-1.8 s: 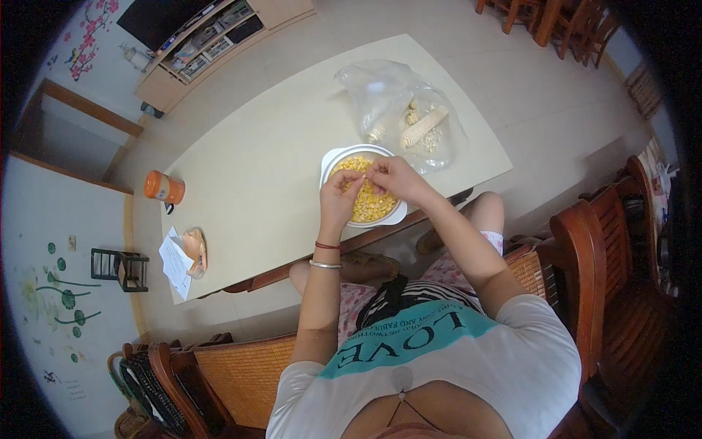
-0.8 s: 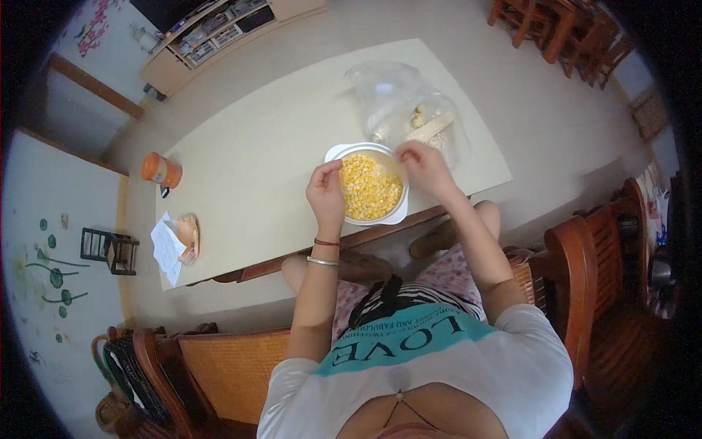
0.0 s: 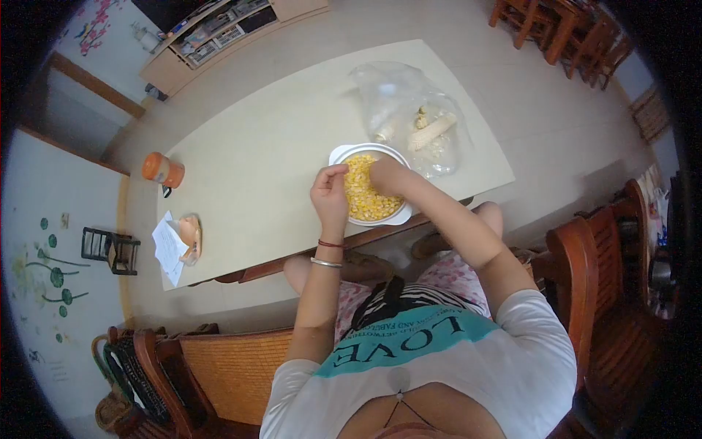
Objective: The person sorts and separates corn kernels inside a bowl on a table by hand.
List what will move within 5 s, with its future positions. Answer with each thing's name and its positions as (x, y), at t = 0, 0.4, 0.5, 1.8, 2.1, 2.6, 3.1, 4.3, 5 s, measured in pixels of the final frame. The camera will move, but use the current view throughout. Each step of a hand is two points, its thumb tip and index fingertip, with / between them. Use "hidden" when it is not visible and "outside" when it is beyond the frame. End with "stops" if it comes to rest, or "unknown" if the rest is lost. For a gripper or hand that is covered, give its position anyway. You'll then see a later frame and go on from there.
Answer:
left hand: (340, 171)/(345, 168) (341, 173)/(347, 170) (342, 173)/(347, 171) (353, 188)/(352, 187) (354, 188)/(352, 188) (367, 186)/(368, 183) (389, 197)/(388, 195) (360, 172)/(360, 168) (365, 172)/(366, 169)
right hand: (380, 183)/(382, 184) (362, 184)/(369, 181) (361, 182)/(367, 180) (352, 169)/(357, 179) (352, 169)/(357, 179) (352, 167)/(358, 179) (351, 167)/(358, 179) (365, 172)/(366, 170) (370, 173)/(373, 172)

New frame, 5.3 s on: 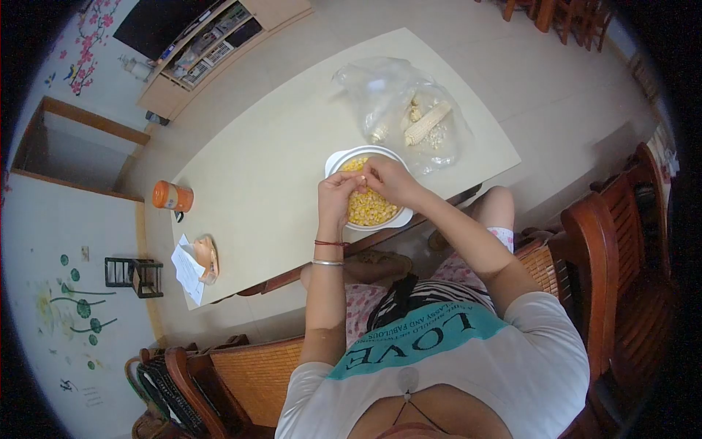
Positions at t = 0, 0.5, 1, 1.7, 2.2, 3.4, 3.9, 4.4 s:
left hand: (361, 177)/(361, 175) (361, 177)/(359, 174) (362, 178)/(360, 178) (363, 180)/(360, 179) (356, 177)/(354, 175) (332, 180)/(333, 175) (358, 189)/(360, 187) (357, 183)/(356, 179)
right hand: (363, 179)/(372, 179) (365, 174)/(368, 178) (365, 178)/(370, 180) (366, 178)/(371, 180) (404, 144)/(403, 151) (369, 169)/(365, 167) (363, 172)/(360, 172) (361, 175)/(361, 175)

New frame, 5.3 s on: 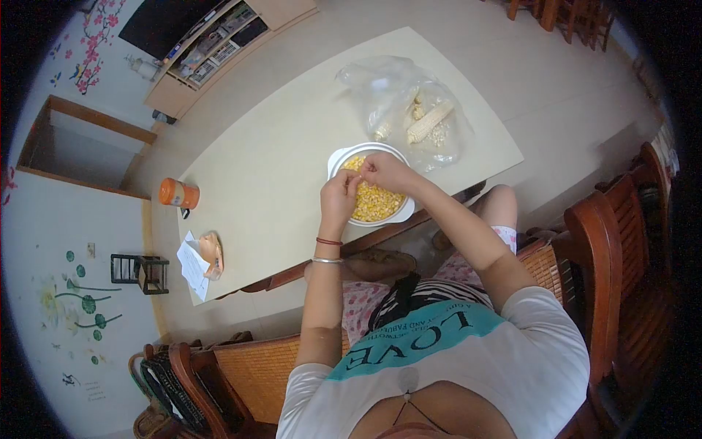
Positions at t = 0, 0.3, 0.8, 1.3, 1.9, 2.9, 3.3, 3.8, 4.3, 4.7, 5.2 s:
left hand: (358, 179)/(355, 177) (359, 178)/(355, 176) (355, 176)/(353, 175) (338, 160)/(336, 154) (394, 125)/(387, 127) (335, 174)/(336, 157) (330, 178)/(331, 159) (332, 179)/(332, 158) (331, 179)/(331, 158) (329, 178)/(331, 159) (327, 174)/(330, 161)
right hand: (365, 175)/(367, 177) (364, 175)/(366, 174) (385, 145)/(384, 151) (434, 130)/(441, 131) (447, 129)/(451, 130) (355, 179)/(357, 177) (392, 179)/(385, 175) (345, 174)/(347, 172) (355, 191)/(361, 188) (377, 182)/(379, 181) (374, 148)/(373, 150)

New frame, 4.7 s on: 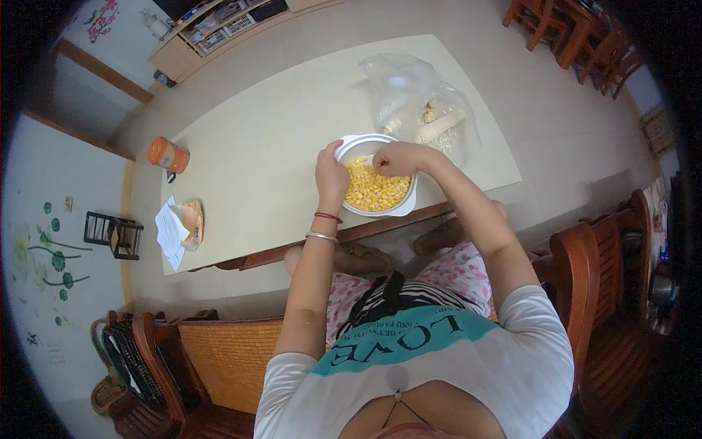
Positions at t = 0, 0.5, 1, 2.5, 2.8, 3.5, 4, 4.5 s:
left hand: (333, 161)/(339, 143) (332, 157)/(338, 145) (372, 193)/(373, 187) (364, 169)/(363, 168) (369, 162)/(370, 163) (369, 162)/(376, 158) (367, 160)/(369, 157) (363, 158)/(365, 151)
right hand: (382, 174)/(383, 174) (385, 140)/(384, 142) (384, 147)/(383, 145) (379, 151)/(377, 149) (377, 162)/(375, 156) (380, 159)/(383, 155) stops

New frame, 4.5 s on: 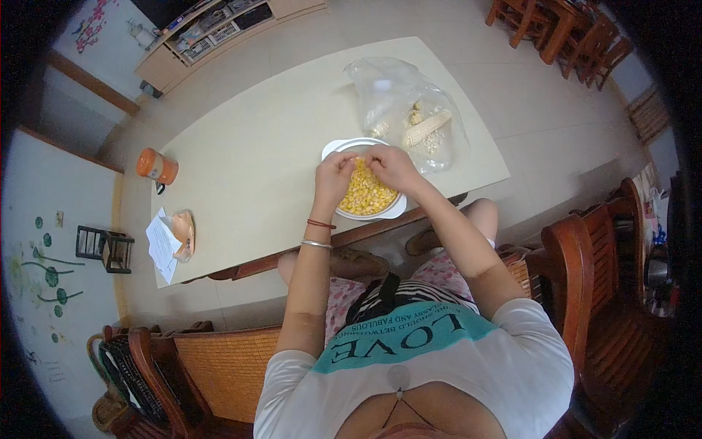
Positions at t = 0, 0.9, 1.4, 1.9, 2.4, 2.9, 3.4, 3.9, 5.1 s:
right hand: (371, 164)/(370, 162) (361, 156)/(360, 158) (360, 156)/(359, 161) (361, 158)/(364, 164) (362, 159)/(362, 164) (364, 164)/(367, 164) (361, 160)/(361, 165) stops

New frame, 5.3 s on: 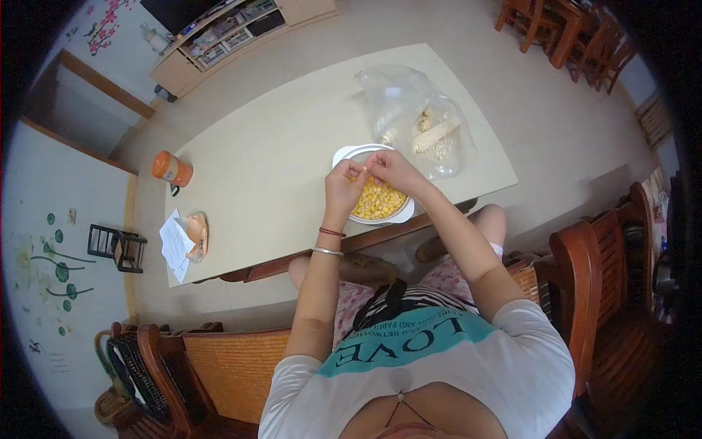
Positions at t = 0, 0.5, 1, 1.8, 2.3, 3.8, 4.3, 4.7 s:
left hand: (364, 171)/(359, 170) (363, 172)/(364, 169) (376, 192)/(376, 190) (360, 168)/(358, 160) (360, 170)/(359, 166) (362, 173)/(360, 168) (361, 172)/(359, 168) (351, 167)/(353, 163)
right hand: (367, 166)/(368, 172) (404, 148)/(401, 152) (441, 146)/(444, 142) (370, 159)/(369, 162) (369, 162)/(368, 168) (368, 169)/(368, 175) (368, 168)/(367, 174) (398, 149)/(391, 158)

